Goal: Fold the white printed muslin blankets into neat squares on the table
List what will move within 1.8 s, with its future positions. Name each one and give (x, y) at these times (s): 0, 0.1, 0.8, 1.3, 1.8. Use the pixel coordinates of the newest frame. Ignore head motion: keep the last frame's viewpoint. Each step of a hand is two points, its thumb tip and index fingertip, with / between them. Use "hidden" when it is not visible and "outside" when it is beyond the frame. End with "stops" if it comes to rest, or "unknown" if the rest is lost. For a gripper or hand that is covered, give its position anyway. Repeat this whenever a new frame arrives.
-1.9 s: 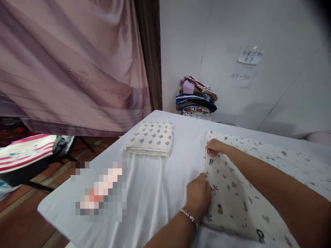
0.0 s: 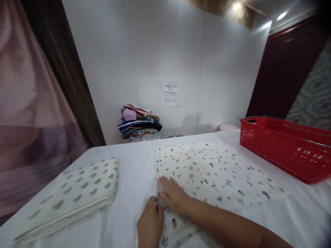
left hand: (157, 205)/(158, 203) (157, 204)/(158, 200) (169, 208)/(168, 195) (166, 211)/(170, 202) (171, 208)/(169, 195)
right hand: (163, 198)/(157, 184) (166, 204)/(161, 189) (229, 192)/(227, 180) (259, 187)/(258, 179) (259, 190)/(253, 182)

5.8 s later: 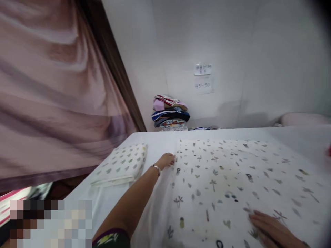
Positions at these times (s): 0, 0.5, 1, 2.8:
white muslin blanket with small plant and animal prints: (235, 176) (237, 190) (236, 190) (236, 182)
left hand: (174, 157)/(175, 159) (171, 199)/(169, 207) (171, 188)/(170, 188) (173, 170)/(171, 172)

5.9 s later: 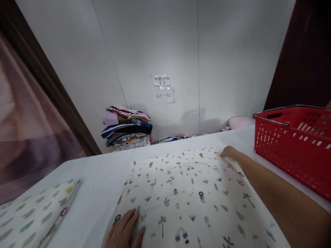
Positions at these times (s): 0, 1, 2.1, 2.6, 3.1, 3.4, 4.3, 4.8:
white muslin blanket with small plant and animal prints: (190, 196) (182, 230) (180, 227) (180, 227) (179, 229) stops
right hand: (219, 152)/(222, 153) (192, 179)/(192, 178) (194, 177)/(192, 178) (194, 178)/(192, 180) (194, 178)/(194, 179) (193, 178)/(196, 177) (195, 181)/(192, 178) (195, 183)/(192, 180)

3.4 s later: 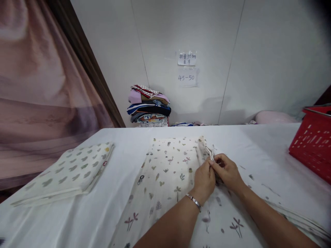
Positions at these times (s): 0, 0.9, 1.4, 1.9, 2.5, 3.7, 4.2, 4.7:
white muslin blanket with small plant and animal prints: (191, 198) (192, 198) (192, 199) (192, 200) (193, 201) (209, 191) (202, 187) (203, 187)
left hand: (212, 164)/(218, 161) (210, 158)/(211, 156) (200, 156)/(202, 150) (200, 155)/(199, 149) (202, 155)/(201, 149) (218, 171)/(214, 162) (217, 176)/(216, 170) (217, 177)/(216, 170)
right hand: (211, 161)/(213, 162) (214, 164)/(210, 161) (213, 167)/(209, 164) (213, 167)/(209, 164) (221, 172)/(213, 170) (244, 130)/(242, 132) (242, 138)/(239, 137) (221, 139)/(219, 138)

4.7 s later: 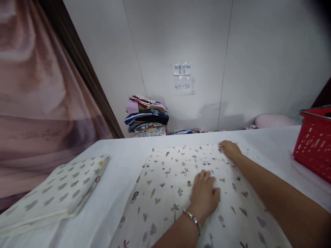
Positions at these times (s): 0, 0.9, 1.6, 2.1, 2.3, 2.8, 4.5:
white muslin blanket with small plant and animal prints: (204, 203) (203, 197) (203, 197) (204, 197) (205, 197) (204, 197) (208, 196)
left hand: (218, 191)/(217, 182) (189, 151)/(192, 150) (189, 150)/(192, 149) (189, 147)/(190, 148) (188, 147)/(189, 147) (196, 153)/(195, 148) (154, 152)/(151, 150)
right hand: (221, 146)/(219, 146) (221, 146)/(219, 147) (222, 146)/(219, 148) (222, 145)/(219, 147) (222, 145)/(218, 146) (228, 145)/(227, 143) (224, 156)/(224, 151)

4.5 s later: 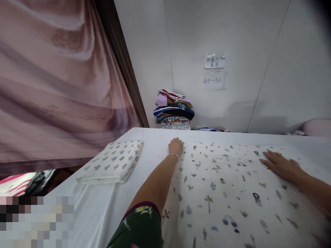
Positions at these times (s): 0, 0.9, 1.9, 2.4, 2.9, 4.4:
white muslin blanket with small plant and animal prints: (239, 196) (239, 196) (238, 196) (238, 195) (237, 194) (234, 190)
left hand: (183, 143)/(180, 140) (200, 144)/(203, 144) (201, 143)/(201, 143) (212, 149)/(212, 145) unknown
right hand: (263, 159)/(261, 154) (231, 146)/(227, 146) (229, 144)/(228, 146) (229, 144)/(228, 144) (216, 150)/(216, 145) (261, 152)/(264, 148)

